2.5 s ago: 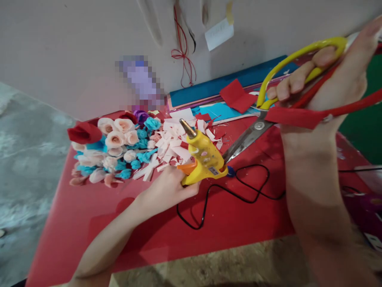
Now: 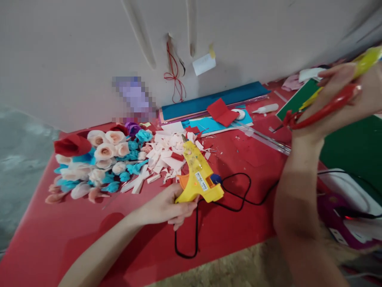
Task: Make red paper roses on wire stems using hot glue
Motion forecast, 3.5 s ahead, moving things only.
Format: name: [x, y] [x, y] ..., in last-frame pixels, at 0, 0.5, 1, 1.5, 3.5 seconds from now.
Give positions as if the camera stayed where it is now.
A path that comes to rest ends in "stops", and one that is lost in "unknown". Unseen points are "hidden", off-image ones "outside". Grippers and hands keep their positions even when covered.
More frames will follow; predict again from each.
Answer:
scissors with yellow and red handles: hidden [299, 106] [292, 101] [293, 107] hidden

